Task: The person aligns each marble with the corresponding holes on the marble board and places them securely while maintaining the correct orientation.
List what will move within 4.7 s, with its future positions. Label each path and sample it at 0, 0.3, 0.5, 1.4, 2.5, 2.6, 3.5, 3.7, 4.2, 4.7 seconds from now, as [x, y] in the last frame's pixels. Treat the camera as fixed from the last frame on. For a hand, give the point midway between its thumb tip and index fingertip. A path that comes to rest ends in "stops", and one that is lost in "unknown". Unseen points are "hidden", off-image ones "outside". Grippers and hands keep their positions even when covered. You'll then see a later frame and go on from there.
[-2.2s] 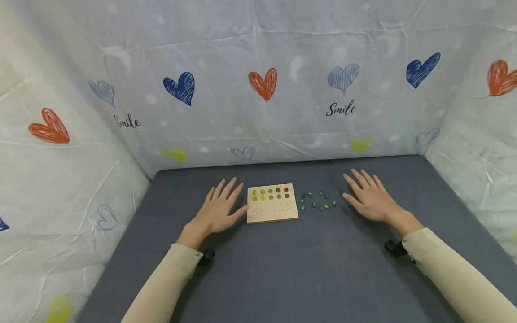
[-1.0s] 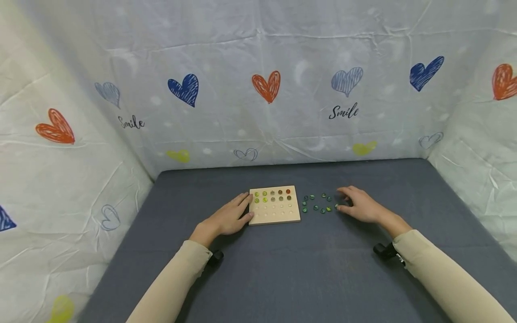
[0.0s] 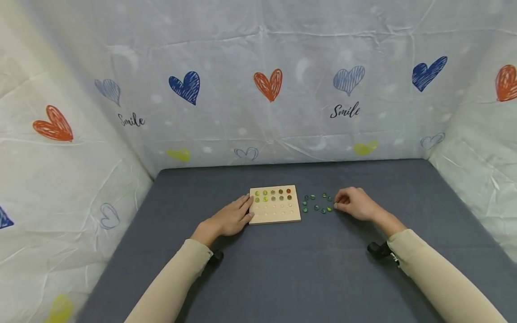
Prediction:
green glass marble: [335, 205] [332, 204] [328, 203] [303, 203] [274, 204] [272, 205] [260, 207] stops
right hand: [317, 203] [314, 203] [310, 202] [286, 201] [257, 202] [255, 203] [244, 205] [243, 205] [242, 204] [250, 204]

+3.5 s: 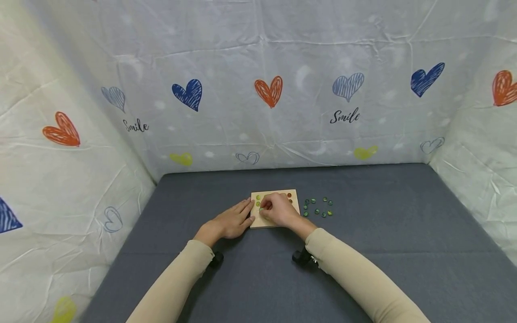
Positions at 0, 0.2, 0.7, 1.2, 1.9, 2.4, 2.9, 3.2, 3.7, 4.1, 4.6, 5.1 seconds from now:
right hand: [245, 209] [244, 208] [244, 208] [251, 207] [275, 206] [302, 205] [316, 202] stops

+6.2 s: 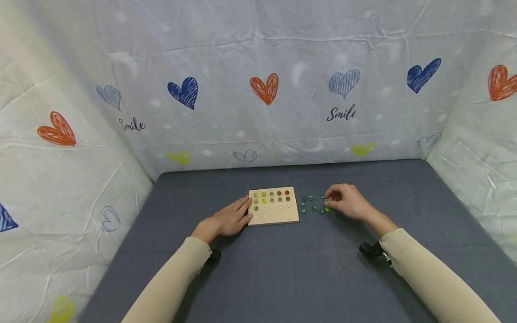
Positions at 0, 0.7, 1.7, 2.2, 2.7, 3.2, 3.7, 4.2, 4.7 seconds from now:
dark green glass marble: [326, 201] [309, 204] [283, 210] [267, 213] [259, 215] stops
right hand: [308, 200] [293, 204] [266, 209] [251, 212] [243, 214] [241, 214] [240, 213] [252, 212] [273, 208]

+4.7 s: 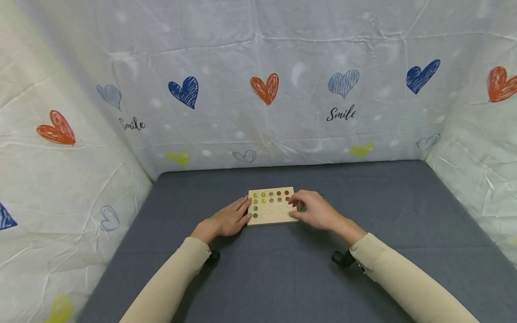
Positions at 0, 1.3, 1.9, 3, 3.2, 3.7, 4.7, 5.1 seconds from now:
yellow-green glass marble: [326, 210] [326, 210] [326, 211] [325, 209] [322, 209] [314, 208] [290, 208] [280, 208]
right hand: [272, 208] [308, 205] [308, 208] [306, 208] [304, 208] [296, 207] [273, 208] [264, 208]

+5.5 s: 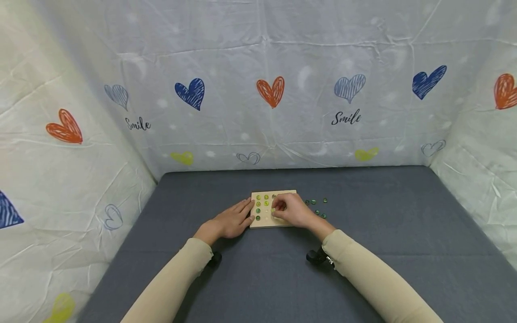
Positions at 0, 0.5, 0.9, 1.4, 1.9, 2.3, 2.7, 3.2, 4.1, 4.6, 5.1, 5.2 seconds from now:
right hand: [257, 210] [252, 209] [253, 208] [255, 210] [269, 211] [283, 210] [295, 207] [306, 204] [307, 197] stops

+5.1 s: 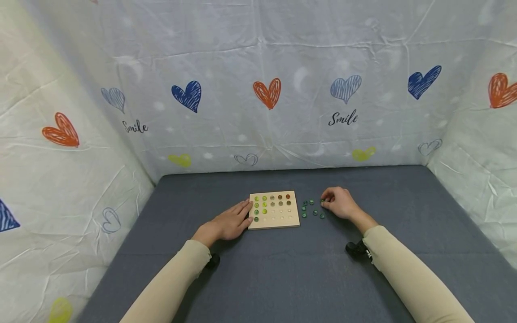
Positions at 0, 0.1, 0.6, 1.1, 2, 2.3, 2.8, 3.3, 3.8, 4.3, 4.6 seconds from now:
olive green glass marble: [322, 202] [322, 202] [322, 204] [313, 207] [290, 213] [284, 213] [273, 216] [267, 217] stops
right hand: [305, 200] [305, 200] [305, 203] [296, 206] [272, 212] [267, 212] [256, 215] [250, 217] [249, 216] [255, 215] [266, 214]

